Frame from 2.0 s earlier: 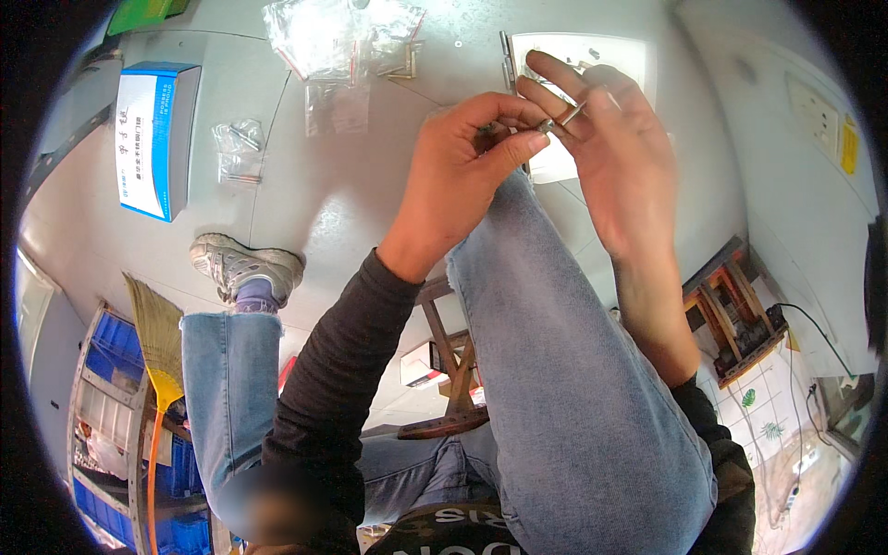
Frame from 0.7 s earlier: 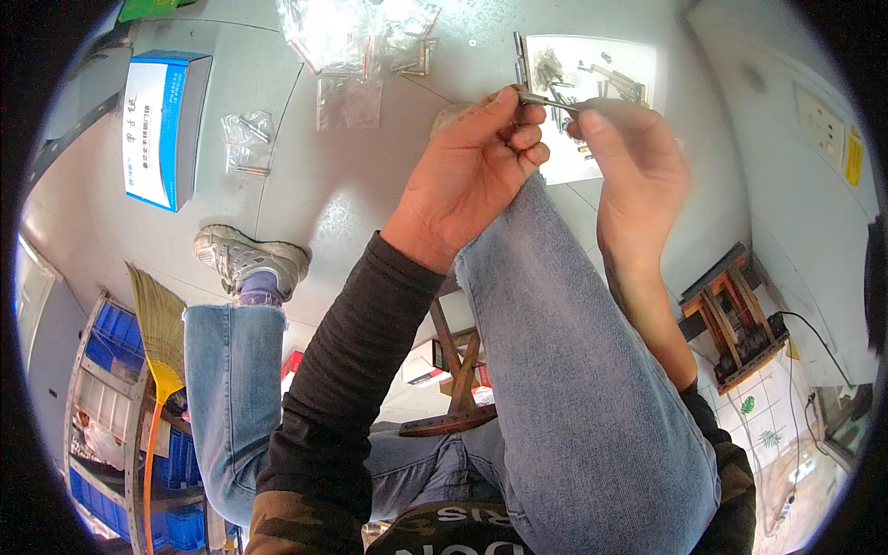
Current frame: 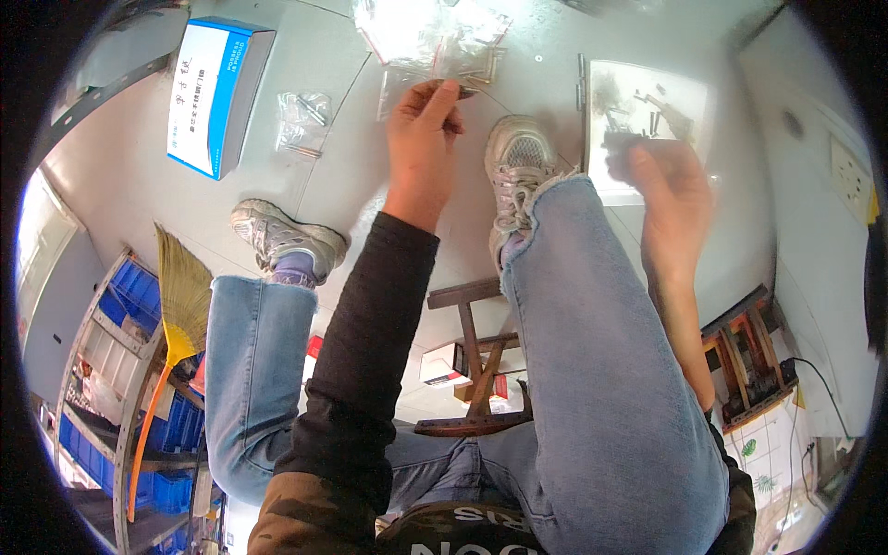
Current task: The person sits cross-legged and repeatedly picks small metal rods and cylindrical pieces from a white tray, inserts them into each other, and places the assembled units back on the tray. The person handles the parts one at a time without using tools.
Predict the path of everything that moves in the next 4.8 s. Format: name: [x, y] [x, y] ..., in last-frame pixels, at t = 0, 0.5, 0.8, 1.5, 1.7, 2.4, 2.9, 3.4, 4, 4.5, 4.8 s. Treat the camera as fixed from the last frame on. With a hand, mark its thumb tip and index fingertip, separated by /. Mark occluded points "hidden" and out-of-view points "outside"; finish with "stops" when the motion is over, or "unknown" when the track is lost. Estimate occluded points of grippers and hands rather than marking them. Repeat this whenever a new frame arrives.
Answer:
silver metal sleeve: [465, 92] [510, 90] [520, 100] hidden hidden [480, 171] [356, 343] [325, 393] [338, 387] [302, 479] outside
thin metal rod: hidden hidden hidden [607, 211] [597, 232] [517, 113] hidden hidden hidden hidden outside
left hand: [445, 81]/[452, 83] [491, 85]/[498, 78] [504, 95]/[512, 92] [509, 149]/[519, 148] [505, 153]/[515, 153] [498, 191]/[485, 177] [206, 487]/[198, 478] [322, 396]/[324, 390] [340, 389]/[339, 383] [310, 482]/[308, 476] [422, 553]/outside
right hand: [636, 147]/[631, 139] [599, 140]/[584, 131] [580, 140]/[567, 134] [613, 222]/[611, 224] [604, 241]/[603, 243] [522, 130]/[528, 152] outside [460, 468]/[461, 433] [452, 433]/[460, 408] [426, 498]/[422, 480] outside/[435, 552]

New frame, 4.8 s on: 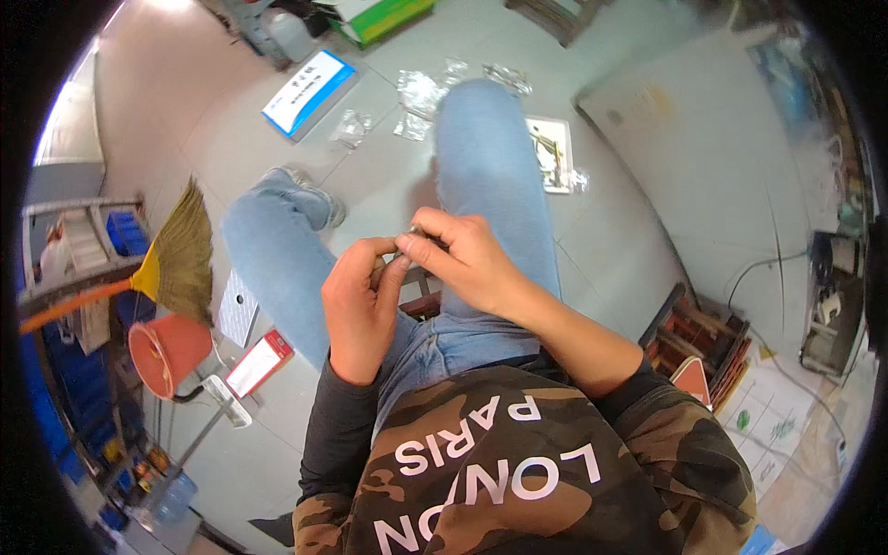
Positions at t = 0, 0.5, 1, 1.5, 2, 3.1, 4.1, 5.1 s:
silver metal sleeve: [412, 232] [543, 212] [529, 218] hidden hidden hidden hidden [517, 117]
thin metal rod: [427, 237] [546, 220] [531, 225] [536, 193] [526, 193] [525, 151] [536, 118] [525, 109]
left hand: [402, 258]/[392, 244] [365, 103]/[371, 105] [381, 127]/[383, 136] [377, 159]/[378, 168] [377, 163]/[379, 171] [422, 137]/[424, 145] [516, 108]/[521, 116] [522, 121]/[518, 118]
right hand: [403, 243]/[418, 247] [547, 207]/[541, 218] [531, 217]/[529, 226] [531, 195]/[544, 196] [527, 193]/[535, 197] [525, 150]/[522, 153] [547, 103]/[539, 107] [530, 107]/[535, 105]

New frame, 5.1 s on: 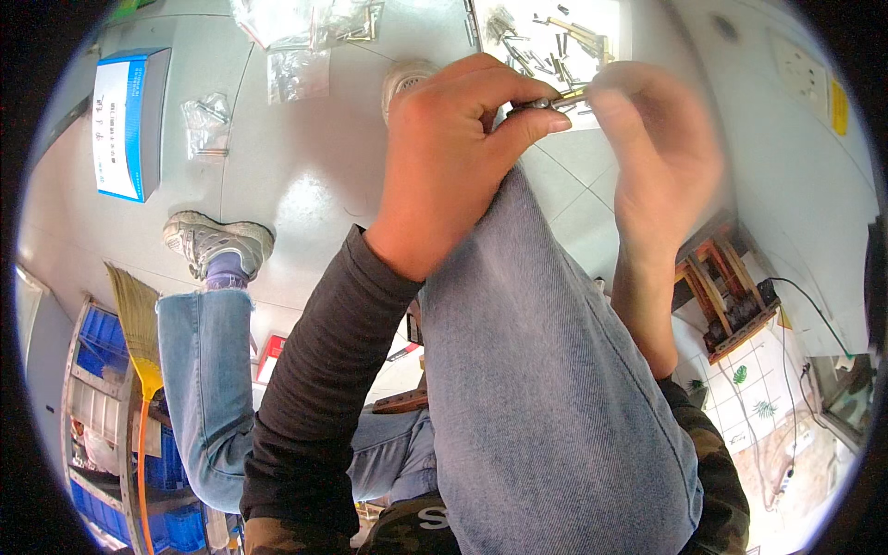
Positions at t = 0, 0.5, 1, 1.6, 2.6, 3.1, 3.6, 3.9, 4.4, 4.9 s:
silver metal sleeve: [541, 103] [496, 67] [507, 40] [509, 46] [444, 16] [371, 78] [412, 80] [401, 81] [294, 35] [393, 22]
thin metal rod: [574, 96] [599, 74] [556, 64] [547, 68] [555, 99] [567, 150] [562, 115] [560, 112] [547, 97] [533, 80]
left hand: [556, 123]/[542, 99] [476, 37]/[513, 44] [466, 26]/[502, 35] [479, 26]/[497, 27] [386, 3]/[420, 8] [336, 74]/[366, 66] [372, 69]/[404, 65] [370, 68]/[400, 66] [285, 42]/[293, 41] [363, 27]/[378, 20]
right hand: [593, 96]/[608, 81] [635, 71]/[635, 64] [575, 100]/[604, 78] [563, 88]/[568, 85] [549, 105]/[536, 90] [568, 155]/[556, 150] [576, 129]/[559, 127] [568, 121]/[548, 124] [553, 95]/[533, 97] [544, 91]/[526, 101]

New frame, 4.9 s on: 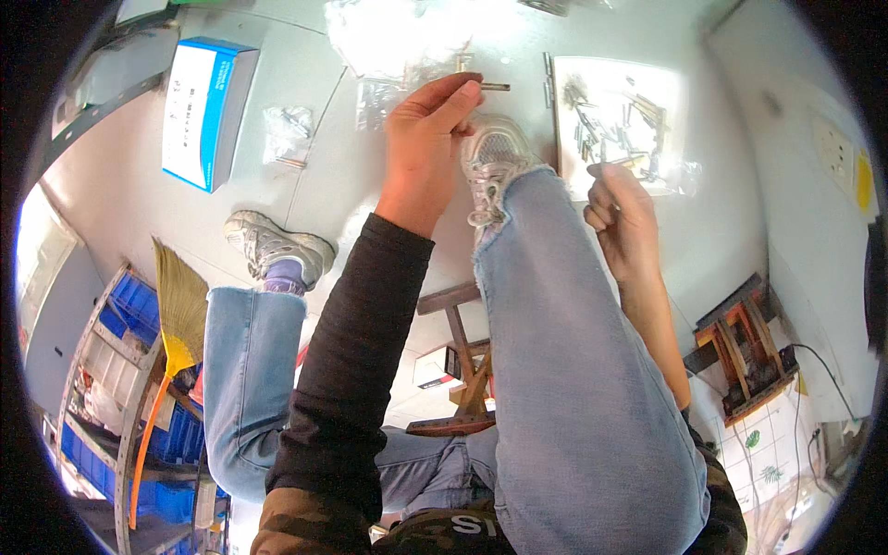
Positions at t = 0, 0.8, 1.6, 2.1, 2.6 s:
silver metal sleeve: [493, 86] [536, 84] stops
thin metal rod: [602, 154] [608, 92] hidden hidden hidden
clear plastic bag of metal parts: [552, 6] [552, 6] outside outside hidden
left hand: [466, 84]/[476, 78] [506, 102]/[511, 97] [494, 53]/[499, 47] [484, 55]/[488, 49] [462, 92]/[467, 87]
right hand: [611, 166]/[593, 172] [611, 103]/[601, 109] outside outside [639, 33]/[644, 29]

